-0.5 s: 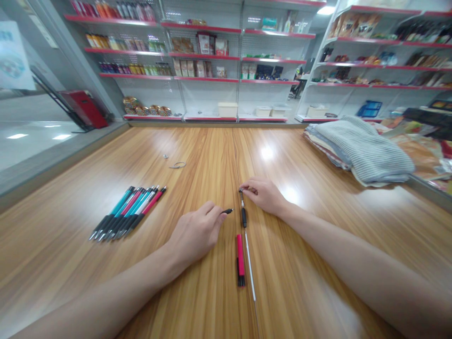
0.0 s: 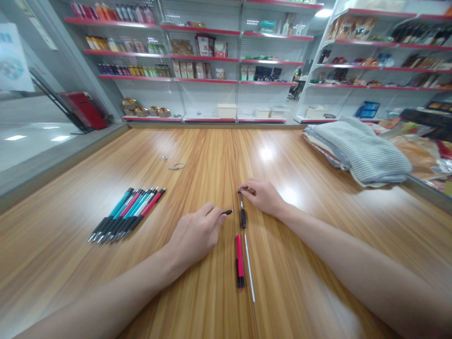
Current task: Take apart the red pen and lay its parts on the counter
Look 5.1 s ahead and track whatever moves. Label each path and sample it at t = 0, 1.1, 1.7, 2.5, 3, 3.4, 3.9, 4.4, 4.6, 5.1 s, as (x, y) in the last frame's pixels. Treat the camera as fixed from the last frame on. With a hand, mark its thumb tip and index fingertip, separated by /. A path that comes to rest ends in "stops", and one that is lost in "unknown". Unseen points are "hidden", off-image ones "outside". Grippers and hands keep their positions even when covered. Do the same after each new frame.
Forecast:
red pen barrel with refill: (224, 213) (224, 214) (222, 207) (230, 188) stops
black pen grip section: (228, 212) (228, 213) (225, 205) (236, 185) stops
left hand: (222, 217)/(220, 222) (222, 218)/(220, 222) (219, 209)/(220, 212) (235, 195)/(232, 193) (236, 192)/(233, 193) stops

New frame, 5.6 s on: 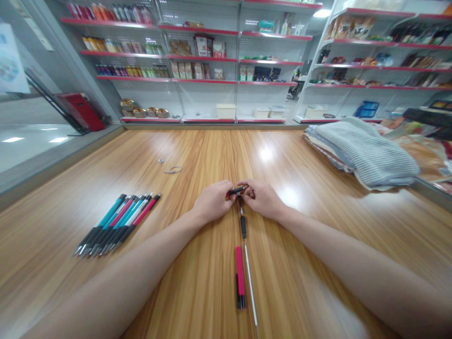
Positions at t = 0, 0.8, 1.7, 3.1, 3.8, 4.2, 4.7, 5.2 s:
right hand: (245, 196)/(239, 186) (245, 196)/(239, 186) (245, 202)/(242, 189) (243, 199)/(243, 198) (245, 200)/(246, 200) (247, 198)/(249, 200) (247, 197)/(254, 205) (247, 199)/(248, 197)

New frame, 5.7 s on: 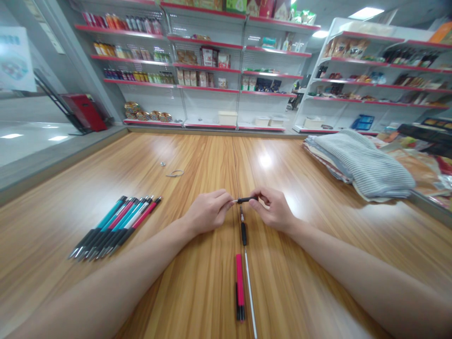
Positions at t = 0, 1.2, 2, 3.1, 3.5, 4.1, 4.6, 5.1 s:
black pen grip section: (245, 200) (264, 195) hidden (256, 203) stops
right hand: (252, 201)/(253, 200) (255, 194)/(266, 204) (254, 199)/(245, 202) (253, 208)/(249, 209) stops

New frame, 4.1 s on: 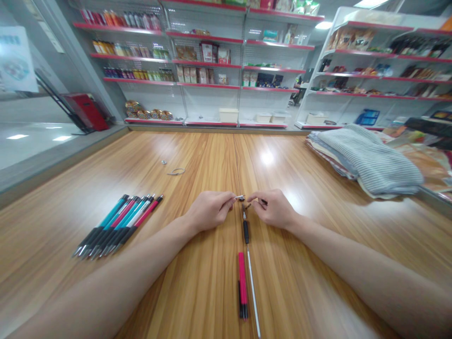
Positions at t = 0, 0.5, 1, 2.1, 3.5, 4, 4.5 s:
right hand: (257, 204)/(249, 203) (255, 206)/(249, 205) (253, 206)/(250, 206) (249, 207)/(249, 207) stops

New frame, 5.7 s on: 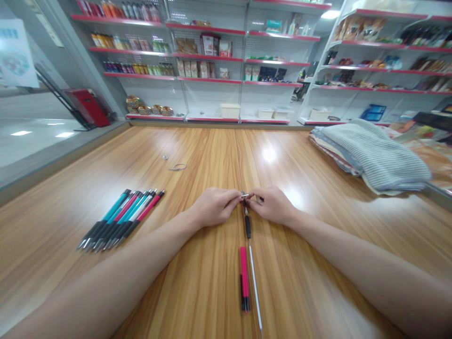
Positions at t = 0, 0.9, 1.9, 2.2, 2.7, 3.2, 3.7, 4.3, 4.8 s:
black pen grip section: (258, 198) (264, 195) (262, 199) (262, 199) (262, 199) (263, 197) (273, 189) (267, 182) (269, 178)
right hand: (250, 201)/(248, 200) (256, 196)/(250, 198) (254, 199)/(247, 202) (255, 199)/(247, 202) (255, 199)/(248, 202) (255, 198)/(249, 200) (268, 181)/(267, 173) (259, 183)/(257, 175) (262, 178)/(259, 175)

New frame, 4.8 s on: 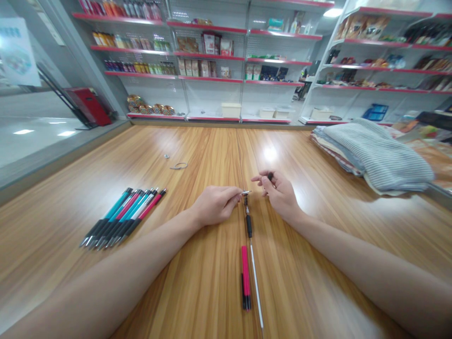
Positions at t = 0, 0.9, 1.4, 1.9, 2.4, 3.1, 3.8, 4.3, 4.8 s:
black pen grip section: (270, 177) (255, 211) (261, 227) (254, 226) stops
right hand: (264, 177)/(261, 174) (251, 206)/(254, 202) (251, 217)/(257, 219) (262, 217)/(255, 219) (261, 220)/(259, 218) (257, 234)/(268, 224) (256, 231)/(268, 224) (253, 218)/(266, 219) (250, 204)/(255, 210)

